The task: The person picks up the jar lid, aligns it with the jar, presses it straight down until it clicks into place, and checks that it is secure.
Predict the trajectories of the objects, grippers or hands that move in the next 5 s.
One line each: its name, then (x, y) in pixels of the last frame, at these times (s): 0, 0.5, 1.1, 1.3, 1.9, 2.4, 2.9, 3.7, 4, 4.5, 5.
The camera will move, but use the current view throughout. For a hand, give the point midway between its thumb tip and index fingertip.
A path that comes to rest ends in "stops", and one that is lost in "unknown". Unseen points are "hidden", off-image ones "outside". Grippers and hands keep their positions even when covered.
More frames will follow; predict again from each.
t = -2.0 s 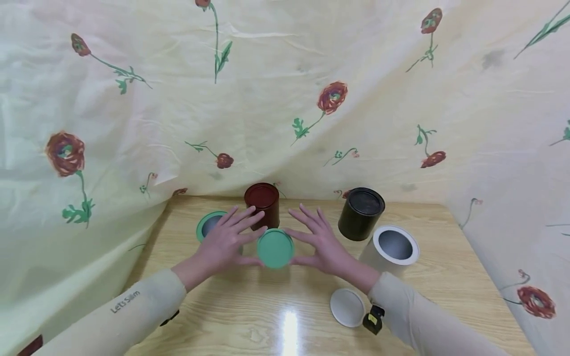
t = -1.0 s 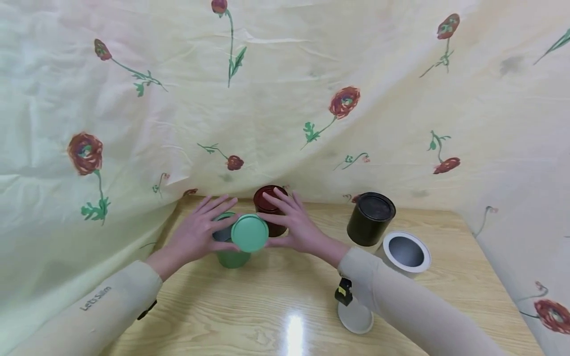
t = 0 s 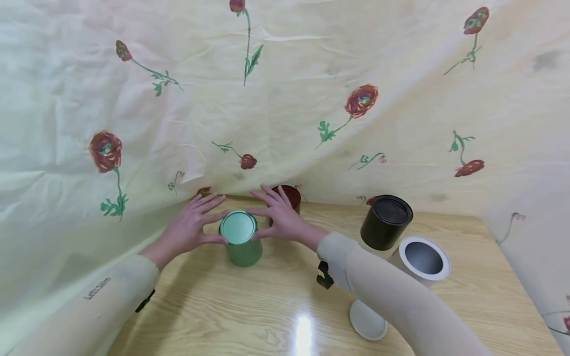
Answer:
left hand: (237, 228) (235, 225) (235, 227) (235, 227) (236, 227) (236, 227) (239, 225) (241, 227) (241, 228) (240, 227) (258, 228)

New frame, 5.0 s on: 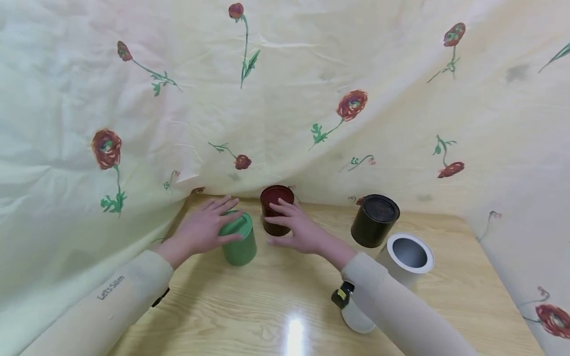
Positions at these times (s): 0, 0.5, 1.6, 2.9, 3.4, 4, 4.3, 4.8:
white round lid: (358, 316) (358, 316) (358, 316) (358, 316) (352, 312) (348, 313) (344, 310) (337, 296)
left hand: (253, 226) (288, 238) (336, 280) (353, 306) (354, 309) (350, 312) (346, 309) (337, 295)
right hand: (276, 231) (318, 263) (375, 321) (375, 322) (370, 321) (365, 319) (362, 316) (356, 301)

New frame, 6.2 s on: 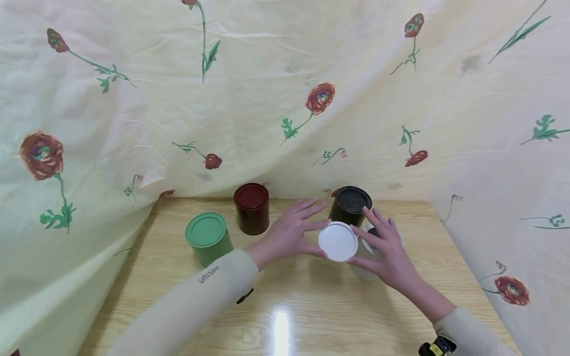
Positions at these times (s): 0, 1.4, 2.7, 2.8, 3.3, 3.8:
white round lid: (338, 241) (379, 240) (380, 246) stops
left hand: (337, 240) (380, 238) (383, 243) stops
right hand: (359, 246) (401, 244) (404, 251) (404, 251) (403, 247) (398, 245)

